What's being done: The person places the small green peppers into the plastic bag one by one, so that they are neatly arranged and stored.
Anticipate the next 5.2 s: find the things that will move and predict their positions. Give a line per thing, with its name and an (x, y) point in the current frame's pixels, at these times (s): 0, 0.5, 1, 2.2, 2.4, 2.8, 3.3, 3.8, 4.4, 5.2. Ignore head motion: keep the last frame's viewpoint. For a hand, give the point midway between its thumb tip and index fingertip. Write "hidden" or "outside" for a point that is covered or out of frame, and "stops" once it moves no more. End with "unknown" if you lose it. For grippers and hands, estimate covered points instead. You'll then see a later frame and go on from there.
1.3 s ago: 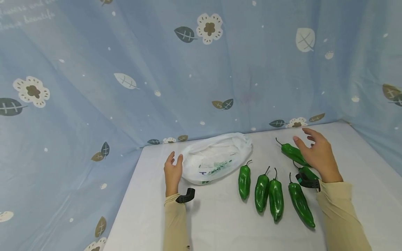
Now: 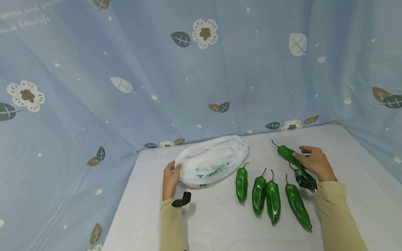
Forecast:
small green pepper: (290, 155) (289, 155) (287, 155) (279, 151) (275, 151) (269, 151) (253, 149) (238, 150) (227, 153) (217, 155)
right hand: (299, 151) (298, 156) (297, 157) (290, 151) (288, 150) (285, 150) (275, 147) (262, 147) (248, 149) (233, 151)

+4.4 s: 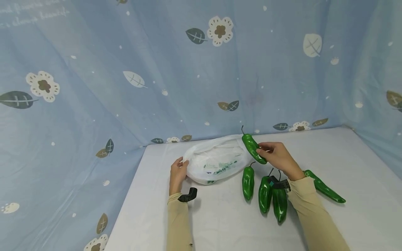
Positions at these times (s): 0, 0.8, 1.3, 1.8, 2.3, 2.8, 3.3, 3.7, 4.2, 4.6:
small green pepper: (253, 149) (238, 150) (230, 152) (221, 154) (216, 157) (211, 158) (207, 159) (205, 161) (204, 162) (202, 165)
right hand: (257, 148) (242, 150) (233, 152) (225, 154) (219, 156) (214, 158) (210, 160) (207, 161) (206, 162) (204, 165)

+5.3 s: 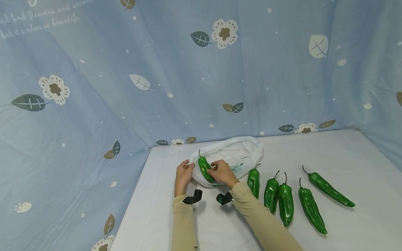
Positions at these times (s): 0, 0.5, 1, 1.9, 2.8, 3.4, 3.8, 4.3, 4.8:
right hand: (207, 169) (207, 171) (207, 172) (208, 165) (222, 159) (255, 153) (278, 151) (300, 153) (324, 155)

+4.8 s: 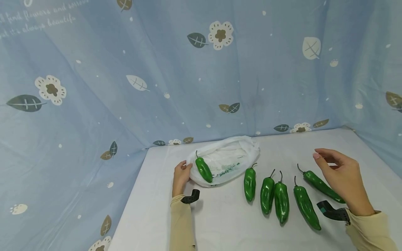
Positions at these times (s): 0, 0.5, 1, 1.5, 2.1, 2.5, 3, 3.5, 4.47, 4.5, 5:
long green pepper: (322, 187) (322, 187) (322, 187) (322, 187) (322, 188) (320, 189) (320, 189) (319, 187) (307, 171) (306, 171) (294, 163)
right hand: (317, 154) (333, 162) (338, 172) (336, 182) (331, 189) (329, 190) (328, 192) (330, 190) (317, 172) (316, 172) (301, 164)

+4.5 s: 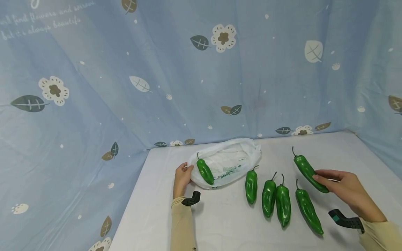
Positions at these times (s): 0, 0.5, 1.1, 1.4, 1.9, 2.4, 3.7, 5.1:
long green pepper: (309, 174) (297, 166) (279, 160) (271, 158) (261, 155) (251, 155) (234, 156) (223, 160)
right hand: (318, 175) (303, 167) (284, 161) (276, 158) (266, 156) (255, 156) (237, 158) (227, 162)

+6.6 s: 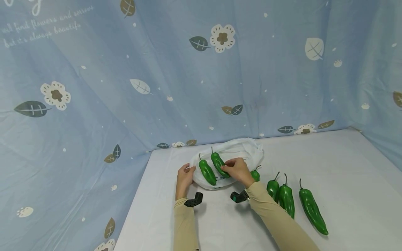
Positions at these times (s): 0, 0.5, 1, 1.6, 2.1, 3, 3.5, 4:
right hand: (222, 167) (222, 169) (221, 170) (221, 171) (220, 172) (220, 167) (222, 164) (232, 162)

